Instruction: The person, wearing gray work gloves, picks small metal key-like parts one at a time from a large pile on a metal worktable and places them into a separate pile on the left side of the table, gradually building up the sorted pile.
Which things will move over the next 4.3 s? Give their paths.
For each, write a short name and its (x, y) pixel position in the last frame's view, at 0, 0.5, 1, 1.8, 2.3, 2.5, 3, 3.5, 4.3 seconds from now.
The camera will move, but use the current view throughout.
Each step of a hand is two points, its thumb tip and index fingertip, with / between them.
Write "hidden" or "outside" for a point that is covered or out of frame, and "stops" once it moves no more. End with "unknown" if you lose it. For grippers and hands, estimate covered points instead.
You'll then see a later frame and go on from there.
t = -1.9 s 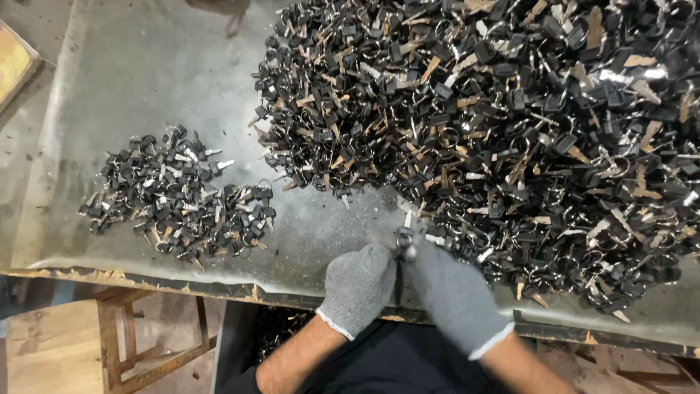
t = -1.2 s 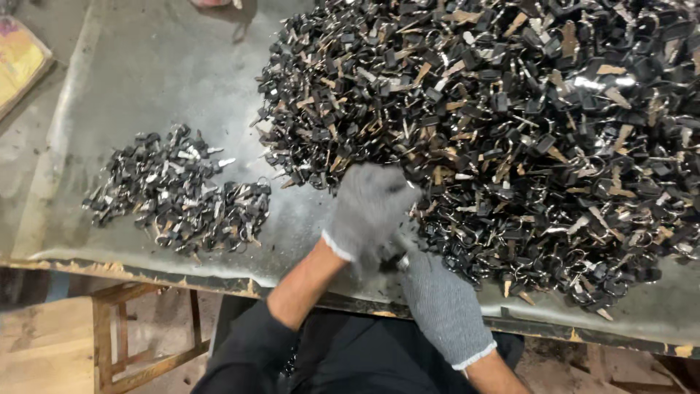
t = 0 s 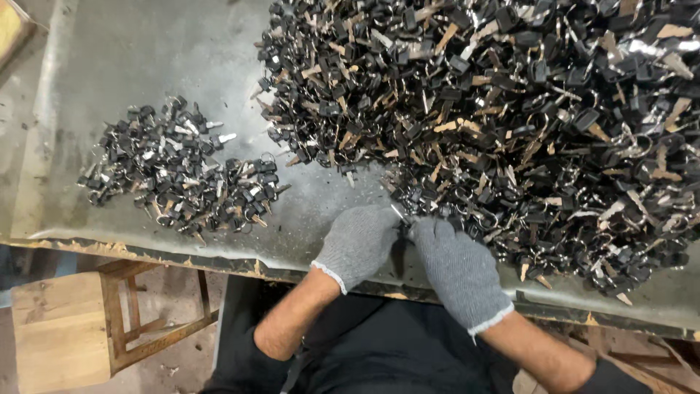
small metal trimming knife: (411, 229) (418, 232) (411, 233) (410, 227) (420, 235) (409, 230) (418, 230) (411, 238) (403, 248)
left hand: (391, 231)/(392, 227) (391, 235)/(392, 227) (394, 233)/(392, 230) (391, 234)/(391, 231) (397, 238)/(396, 225) (384, 238)/(389, 213) (390, 240)/(393, 213) (391, 244)/(386, 240) (393, 252)/(385, 255)
right hand: (423, 240)/(428, 229) (419, 244)/(428, 230) (427, 241)/(436, 230) (424, 243)/(433, 230) (420, 247)/(429, 238) (422, 239)/(430, 235) (420, 243)/(431, 236) (416, 249)/(428, 221) (408, 263)/(418, 241)

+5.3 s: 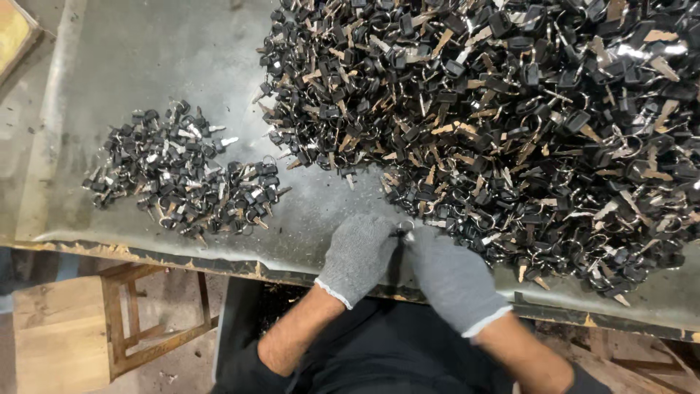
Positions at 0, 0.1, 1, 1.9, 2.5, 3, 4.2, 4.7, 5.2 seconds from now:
small metal trimming knife: (409, 238) (417, 240) (417, 246) (398, 236) (409, 234) (406, 239) (399, 269) (413, 246) (407, 232)
black-headed keys on a ring: (402, 230) (405, 230) (296, 204) hidden hidden hidden hidden hidden hidden
left hand: (396, 241)/(400, 225) (392, 243)/(400, 228) (329, 226)/(332, 206) (383, 241)/(381, 235) (382, 242)/(385, 226) (385, 240)/(382, 224) (398, 241)/(406, 227) (392, 246)/(390, 231) (386, 238)/(396, 225)
right hand: (416, 252)/(426, 243) (416, 253)/(425, 244) (416, 261)/(418, 229) (405, 248)/(416, 243) (407, 252)/(412, 230) (420, 251)/(422, 220) (407, 283)/(410, 255) (412, 261)/(424, 246) (424, 250)/(422, 233)

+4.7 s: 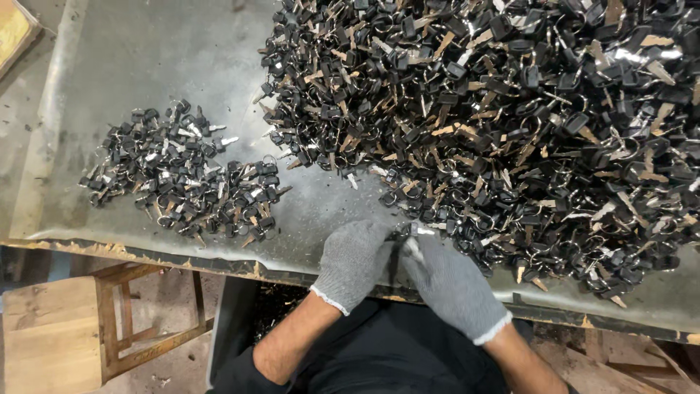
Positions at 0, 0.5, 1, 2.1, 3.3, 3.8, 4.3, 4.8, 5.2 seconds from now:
small metal trimming knife: (411, 247) (406, 234) (410, 243) (396, 250) (410, 247) (413, 259) (413, 257) (408, 251) (407, 247)
black-headed keys on a ring: (407, 231) (402, 224) (401, 228) (393, 227) (387, 237) hidden hidden hidden hidden
black-headed keys on a ring: hidden hidden hidden hidden hidden hidden (387, 220) (396, 234) (393, 229)
left hand: (391, 247)/(388, 233) (384, 240)/(395, 227) (384, 244)/(385, 230) (378, 251)/(389, 227) (372, 249)/(363, 257) (386, 219)/(403, 206) (387, 240)/(382, 214) (389, 246)/(383, 216) (385, 248)/(384, 242)
right hand: (410, 262)/(422, 248) (422, 252)/(421, 235) (412, 258)/(419, 225) (401, 248)/(414, 245) (410, 266)/(408, 221) (414, 274)/(419, 223) (415, 274)/(418, 230) (405, 262)/(415, 225) (402, 264)/(406, 218)

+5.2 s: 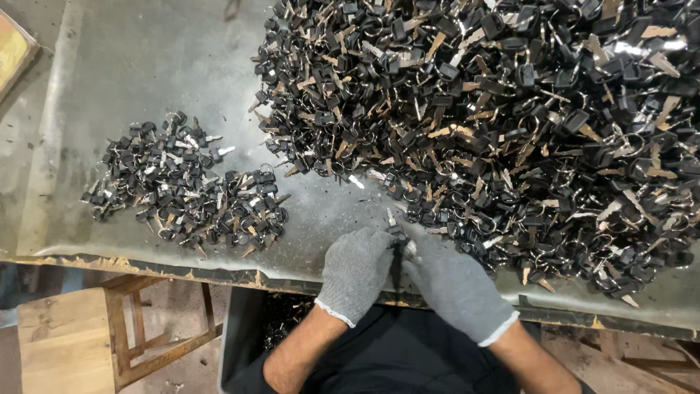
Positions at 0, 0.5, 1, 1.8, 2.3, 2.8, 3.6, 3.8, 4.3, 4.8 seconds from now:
small metal trimming knife: (410, 250) (411, 248) (408, 244) (410, 252) (414, 280) (419, 255) (402, 241) (407, 230) (420, 222) (405, 238)
black-headed keys on a ring: (396, 232) (402, 227) (397, 224) (406, 236) (409, 255) hidden hidden hidden hidden hidden
black-headed keys on a ring: hidden hidden hidden hidden hidden (402, 236) (399, 225) (402, 223) (403, 217) (402, 225)
left hand: (388, 252)/(387, 246) (389, 250)/(389, 239) (388, 251)/(392, 240) (385, 253)/(379, 249) (388, 262)/(409, 238) (396, 243)/(386, 228) (384, 241)/(390, 226) (385, 240)/(390, 232) stops
right hand: (406, 267)/(408, 220) (411, 263)/(415, 228) (410, 259)/(414, 231) (408, 272)/(420, 262) (418, 296)/(423, 279) (418, 267)/(425, 241) (422, 258)/(419, 245) (424, 248)/(426, 240) (412, 239)/(428, 233) (412, 247)/(423, 236)

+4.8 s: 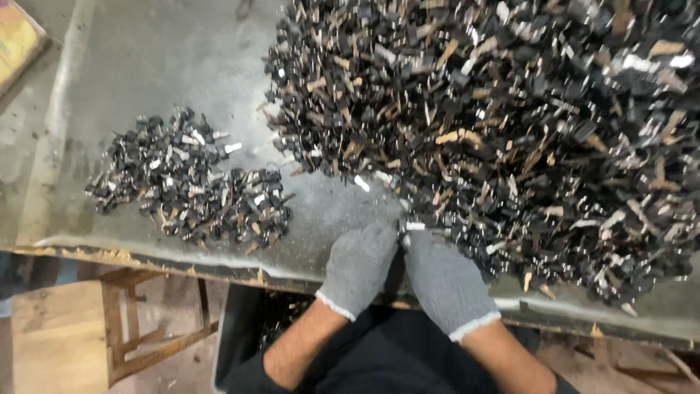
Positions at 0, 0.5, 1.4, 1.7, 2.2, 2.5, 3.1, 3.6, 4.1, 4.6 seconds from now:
small metal trimming knife: (406, 241) (403, 241) (397, 247) (404, 233) (401, 252) (406, 243) (400, 243) (405, 252) (408, 253) (414, 260)
black-headed keys on a ring: (404, 228) (400, 228) (393, 232) (389, 232) (401, 236) (402, 238) (396, 236) hidden hidden hidden
small pile of black-headed keys: (189, 181) (189, 181) (189, 181) (189, 181) (189, 181) (189, 181) (189, 181) (171, 176) (159, 160) (153, 157)
left hand: (389, 247)/(390, 238) (388, 246)/(387, 236) (377, 248)/(388, 216) (379, 249)/(379, 221) (383, 256)/(378, 260) (389, 255)/(381, 260) (386, 254)/(374, 260) (268, 190)/(262, 180) (218, 187)/(118, 183) (348, 209)/(348, 198)
right hand: (413, 251)/(424, 240) (405, 254)/(418, 244) (408, 260)/(414, 245) (397, 250)/(404, 243) (415, 256)/(426, 251) (419, 256)/(426, 246) (415, 261)/(422, 251) (406, 267)/(419, 248) (406, 266)/(418, 244) (408, 273)/(418, 237)

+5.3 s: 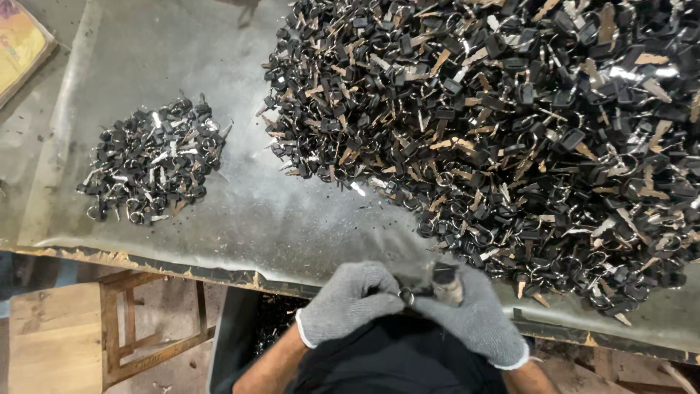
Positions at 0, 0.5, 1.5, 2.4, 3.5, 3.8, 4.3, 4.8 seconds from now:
small metal trimming knife: (445, 281) (410, 267) (411, 252) (416, 261) (405, 263) (417, 257) (401, 251) (400, 243)
black-headed keys on a ring: (407, 295) (399, 245) (408, 239) (412, 244) hidden hidden hidden hidden
left hand: (395, 304)/(393, 297) (395, 256)/(380, 225) (390, 258)/(393, 241) (384, 262)/(379, 257) (394, 252)/(396, 228) (400, 252)/(392, 224) (382, 254)/(383, 243) (387, 251)/(386, 244)
right hand: (415, 304)/(419, 277) (405, 277)/(419, 272) (410, 271)/(424, 260) (414, 276)/(425, 269) (409, 282)/(422, 274) (414, 274)/(428, 262) (398, 267)/(407, 242) (416, 259)/(418, 247)

